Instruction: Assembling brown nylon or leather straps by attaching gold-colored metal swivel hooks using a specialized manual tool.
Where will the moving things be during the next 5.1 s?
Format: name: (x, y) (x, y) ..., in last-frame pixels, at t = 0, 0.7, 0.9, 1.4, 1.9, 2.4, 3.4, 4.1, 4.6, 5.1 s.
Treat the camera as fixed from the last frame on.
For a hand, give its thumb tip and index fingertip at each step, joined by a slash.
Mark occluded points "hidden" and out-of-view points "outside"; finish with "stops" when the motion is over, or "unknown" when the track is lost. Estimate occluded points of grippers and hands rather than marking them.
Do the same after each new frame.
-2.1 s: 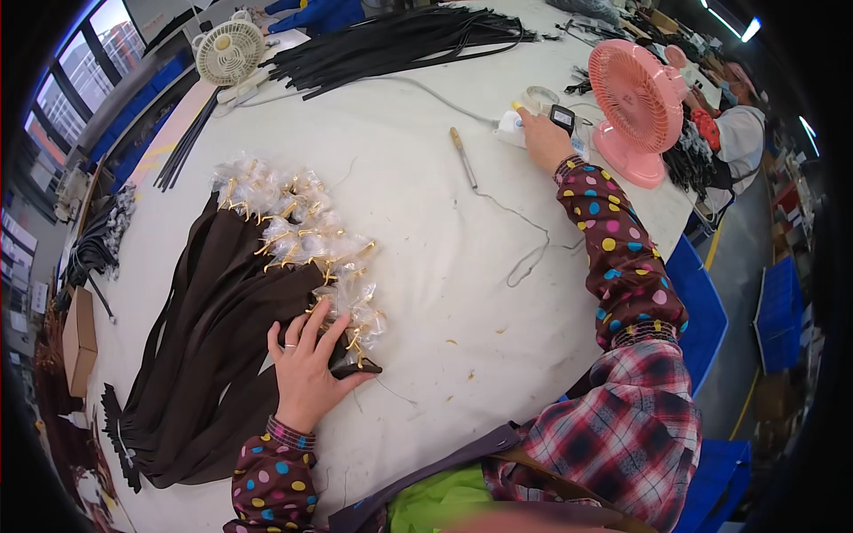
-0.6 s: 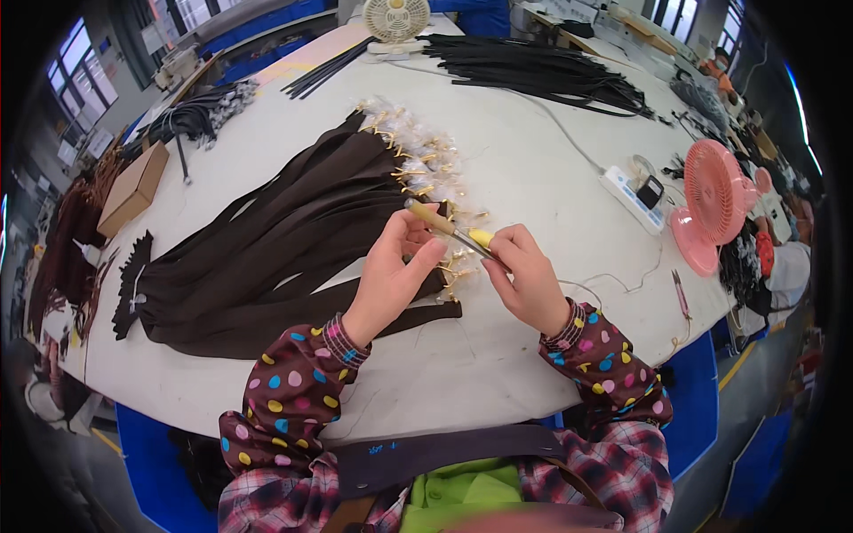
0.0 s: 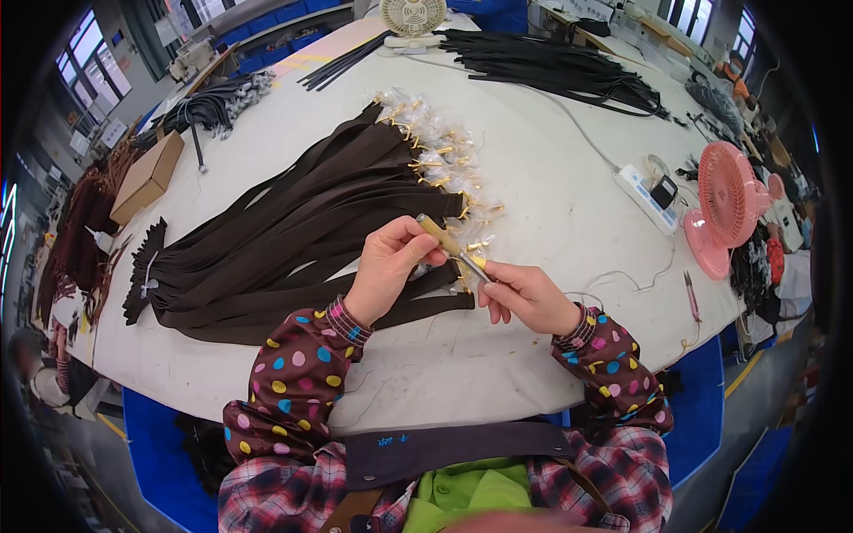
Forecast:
corded metal heat pen with tan grip: (461, 255) (469, 271) (471, 282) (471, 290) (479, 289) (469, 263) (550, 264) (511, 332) (509, 357) (509, 335)
brown strap with gold hook: (413, 309) (413, 309) (413, 309) (413, 309) (413, 309) (413, 309) (415, 302) (376, 319) (359, 349) (411, 339)
brown strap with gold hook: hidden hidden hidden hidden hidden hidden (414, 289) (414, 289) (414, 289) (325, 325)
left hand: (430, 235)/(432, 240) (439, 249)/(456, 238) (445, 263)/(460, 256) (447, 266)/(463, 264) (456, 269)/(470, 267) (440, 252)/(455, 242) (413, 331)/(423, 314) (352, 342)/(356, 325) (353, 367)/(355, 351) (417, 329)/(435, 305)
right hand: (487, 286)/(468, 271) (485, 293)/(472, 289) (487, 292)/(490, 288) (482, 300)/(488, 296) (477, 292)/(484, 292) (486, 290)/(496, 271) (519, 259)/(514, 263) (476, 302)/(467, 295) (482, 349)/(469, 344) (478, 338)/(485, 317)

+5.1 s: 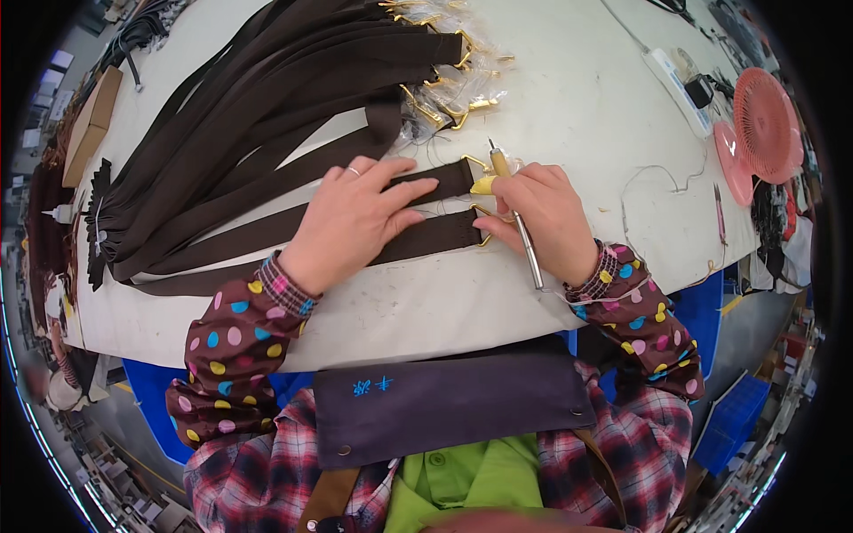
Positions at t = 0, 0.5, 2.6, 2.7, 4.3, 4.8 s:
corded metal heat pen with tan grip: (517, 217) (550, 224) (536, 191) (536, 191) (530, 195) (538, 184)
brown strap with gold hook: (393, 245) (432, 235) (449, 222) (449, 222) hidden (420, 240)
brown strap with gold hook: (280, 228) (327, 212) stops
left hand: (405, 215)/(426, 182) (443, 253)/(447, 216) (444, 218)/(438, 210) (444, 218)/(438, 210) unknown
right hand: (485, 225)/(496, 198) (512, 205)/(509, 188) (476, 210)/(500, 196) (476, 210)/(500, 196) (472, 215)/(494, 200) (480, 200)/(501, 191)

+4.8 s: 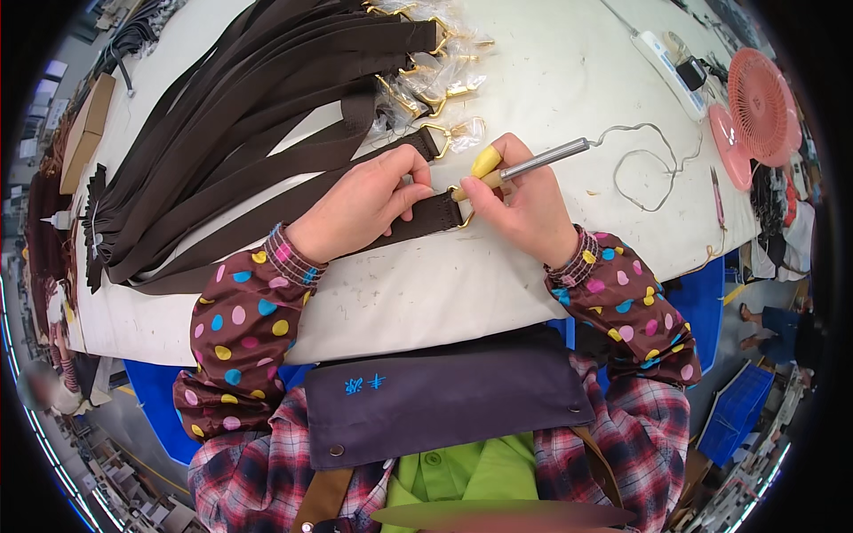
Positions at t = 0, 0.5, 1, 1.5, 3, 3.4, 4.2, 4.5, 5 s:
corded metal heat pen with tan grip: (520, 168) (516, 171) (514, 172) (511, 169) (522, 165) (521, 168) (511, 171) (545, 163) (517, 179)
left hand: (426, 192)/(419, 188) (430, 187)/(420, 184) (431, 189)/(419, 182) (422, 198)/(415, 184) (425, 205)/(423, 179) (422, 183)/(413, 173) (421, 172)/(405, 169) (410, 221)/(397, 200) (413, 234)/(415, 207)
right hand: (460, 186)/(482, 177) (458, 183)/(481, 173) (457, 183)/(480, 174) (453, 185)/(476, 174) (465, 175)/(484, 167) (465, 179)/(483, 170) (455, 185)/(476, 173) (482, 165)/(501, 158) (460, 197)/(474, 185)

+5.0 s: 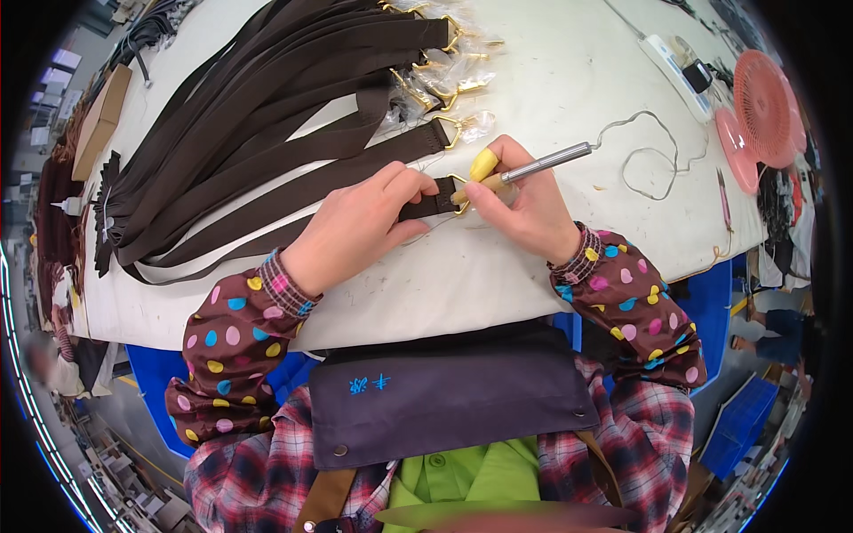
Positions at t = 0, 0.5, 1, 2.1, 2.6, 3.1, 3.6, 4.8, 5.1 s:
brown strap with gold hook: (412, 208) (435, 197) (434, 198) (382, 224) (380, 226) (380, 227) (378, 226) (385, 224) (394, 224)
left hand: (419, 227)/(420, 200) (421, 212)/(416, 199) (420, 210)/(415, 199) (429, 206)/(435, 193) (435, 202)/(434, 193) (436, 200)/(435, 192) (438, 198)/(434, 188) (430, 180)/(423, 177) (424, 194)/(417, 180)

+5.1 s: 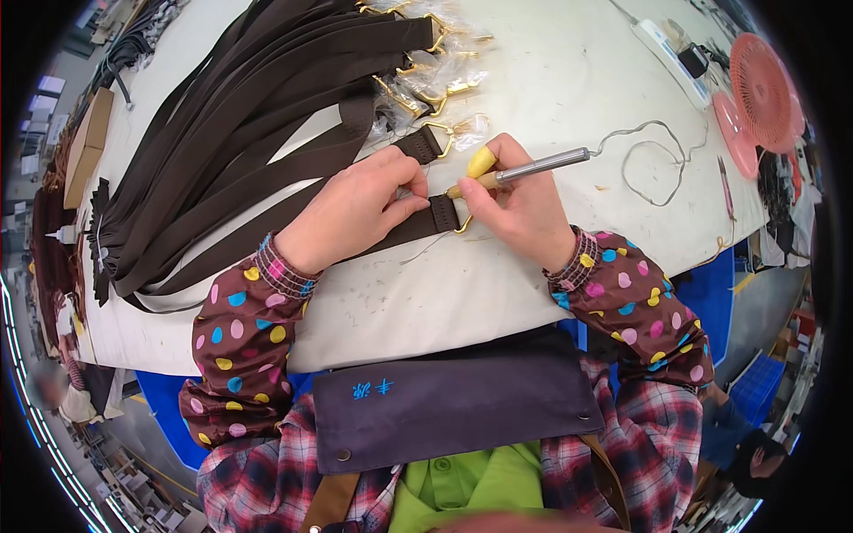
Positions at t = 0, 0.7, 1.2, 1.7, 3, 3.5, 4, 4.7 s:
corded metal heat pen with tan grip: (518, 172) (513, 174) (529, 170) (526, 149) (518, 162) (525, 176) (520, 168) (506, 175)
brown strap with gold hook: (392, 236) (387, 238) (400, 254) (346, 272) stops
brown strap with gold hook: (288, 211) (288, 211) (288, 211) (264, 253) (397, 192) (414, 195) (420, 195) (428, 188)
left hand: (421, 203)/(413, 189) (423, 199)/(417, 186) (421, 234)/(414, 222) (403, 219)/(394, 185) (415, 209)/(408, 175) (422, 219)/(430, 182) (423, 212)/(419, 198) (420, 205)/(412, 194)
right hand: (459, 183)/(479, 174) (455, 186)/(475, 176) (467, 179)/(486, 167) (465, 161)/(481, 149) (460, 180)/(476, 170) (464, 188)/(484, 177) (460, 187)/(478, 174) (449, 196)/(472, 180)

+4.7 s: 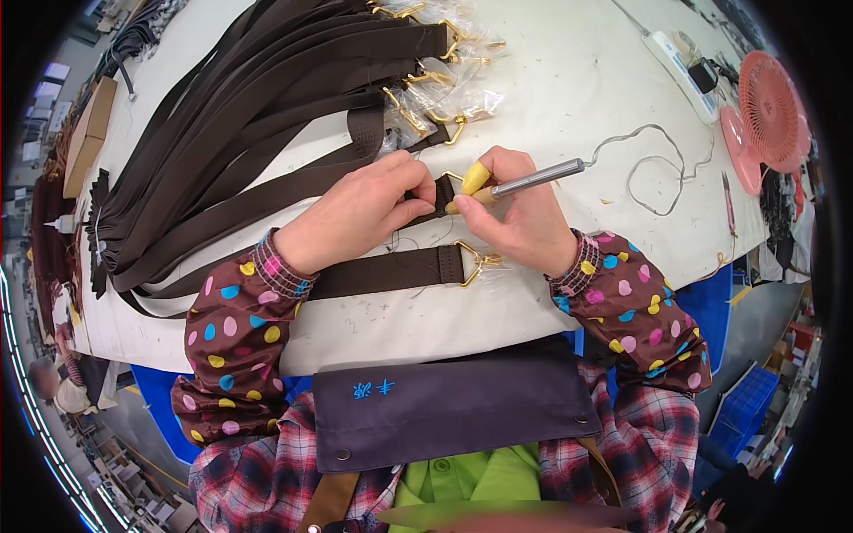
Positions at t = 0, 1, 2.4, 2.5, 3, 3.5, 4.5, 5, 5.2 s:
corded metal heat pen with tan grip: (514, 185) (527, 178) (517, 161) (517, 161) (515, 160) (519, 160) (510, 160) (516, 159) (543, 151)
brown strap with gold hook: (437, 197) (441, 199) (423, 207) (422, 207) (423, 206) (419, 208) (416, 211) stops
left hand: (426, 210)/(419, 199) (430, 209)/(420, 197) (427, 176)/(411, 173) (428, 175)/(412, 172) (425, 173)/(415, 169) (425, 179)/(417, 164) (422, 185)/(413, 174) (422, 188)/(407, 171) (413, 225)/(392, 188)
right hand: (456, 203)/(480, 188) (465, 194)/(484, 182) (456, 175)/(476, 163) unknown

